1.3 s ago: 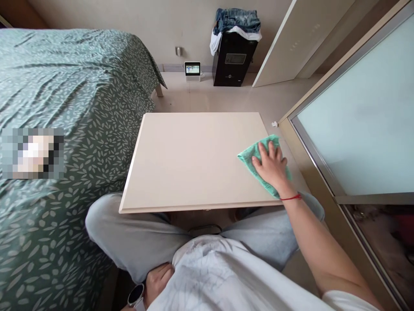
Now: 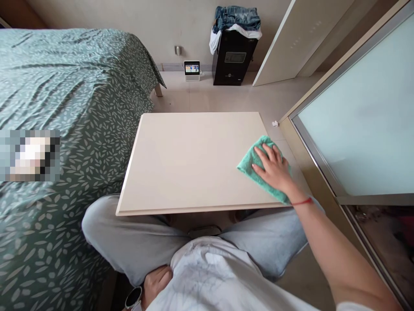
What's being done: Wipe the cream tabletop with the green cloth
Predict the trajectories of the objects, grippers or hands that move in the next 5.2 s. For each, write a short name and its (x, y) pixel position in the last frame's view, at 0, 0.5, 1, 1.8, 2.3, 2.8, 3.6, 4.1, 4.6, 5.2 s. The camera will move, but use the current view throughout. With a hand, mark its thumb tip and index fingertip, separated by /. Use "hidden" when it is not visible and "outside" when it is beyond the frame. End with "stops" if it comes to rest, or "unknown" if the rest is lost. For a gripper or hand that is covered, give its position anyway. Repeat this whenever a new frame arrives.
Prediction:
green cleaning cloth: (265, 168) (241, 124) (153, 138) (254, 147) (142, 173) (257, 161) (143, 185) (262, 173) (230, 188) (145, 188)
right hand: (252, 163)/(251, 148) (224, 118)/(230, 109) (137, 147)/(133, 135) (236, 138)/(244, 130) (124, 187)/(118, 172) (240, 158)/(238, 144) (122, 201)/(118, 180) (244, 166)/(243, 152) (209, 193)/(211, 173) (123, 201)/(122, 180)

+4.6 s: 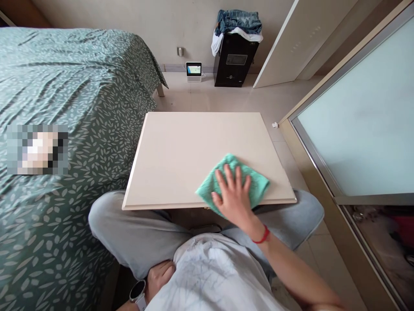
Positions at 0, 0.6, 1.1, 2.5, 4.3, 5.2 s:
green cleaning cloth: (232, 185) (149, 185) (270, 169) (267, 153) (200, 122) (155, 158)
right hand: (212, 190)/(213, 171) (129, 196)/(127, 176) (254, 158)/(258, 148) (255, 142)/(262, 133) (185, 120)/(188, 110) (142, 170)/(129, 158)

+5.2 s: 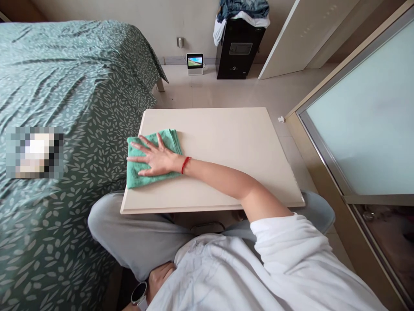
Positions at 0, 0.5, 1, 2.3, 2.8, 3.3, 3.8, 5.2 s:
green cleaning cloth: (154, 158) (233, 125) (197, 135) (156, 165) (222, 153) (218, 156) (166, 176) (185, 190)
right hand: (141, 171)/(127, 159) (216, 126)/(217, 113) (178, 138)/(182, 123) (143, 178)/(135, 161) (206, 161)/(200, 143) (201, 164)/(199, 145) (152, 190)/(141, 173) (168, 209)/(160, 185)

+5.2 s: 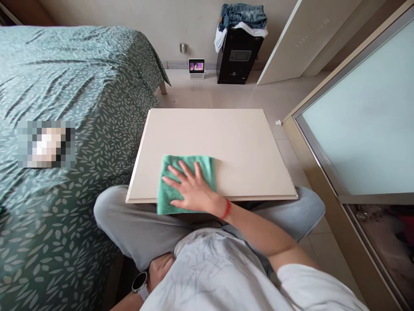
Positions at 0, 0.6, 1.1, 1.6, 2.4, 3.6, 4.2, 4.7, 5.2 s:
green cleaning cloth: (186, 184) (239, 175) (167, 171) (269, 164) (182, 155) (169, 144) (260, 142) (159, 138) (215, 117)
right hand: (170, 201)/(162, 178) (217, 182)/(218, 161) (152, 183)/(142, 169) (254, 158)/(255, 146) (167, 164)/(161, 148) (157, 155)/(147, 141) (244, 137)/(245, 127) (143, 147)/(138, 133) (198, 117)/(200, 107)

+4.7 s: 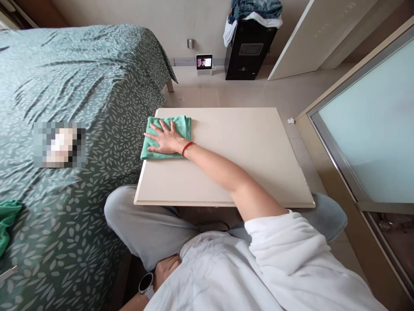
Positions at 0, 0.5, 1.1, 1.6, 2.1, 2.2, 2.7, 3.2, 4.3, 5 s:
green cleaning cloth: (166, 137) (224, 116) (233, 124) (165, 150) (277, 145) (276, 147) (164, 159) (225, 149) (161, 168) (274, 168)
right hand: (150, 148)/(145, 133) (206, 116)/(208, 105) (215, 119)/(225, 110) (152, 161)/(143, 148) (263, 139)/(266, 127) (263, 140)/(268, 129) (150, 171)/(144, 154) (208, 155)/(205, 139) (148, 184)/(136, 170) (251, 166)/(258, 145)

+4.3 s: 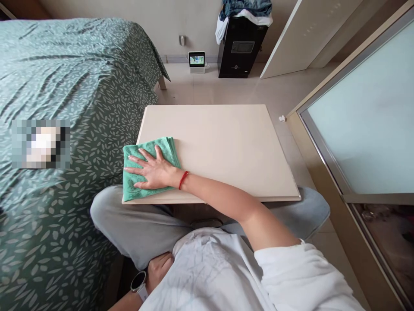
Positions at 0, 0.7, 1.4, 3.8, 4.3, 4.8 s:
green cleaning cloth: (151, 168) (264, 164) (162, 179) (229, 125) (229, 136) (146, 169)
right hand: (138, 184)/(126, 170) (242, 163)/(248, 142) (149, 200)/(136, 176) (213, 129)/(212, 116) (209, 134)/(217, 121) (134, 182)/(123, 170)

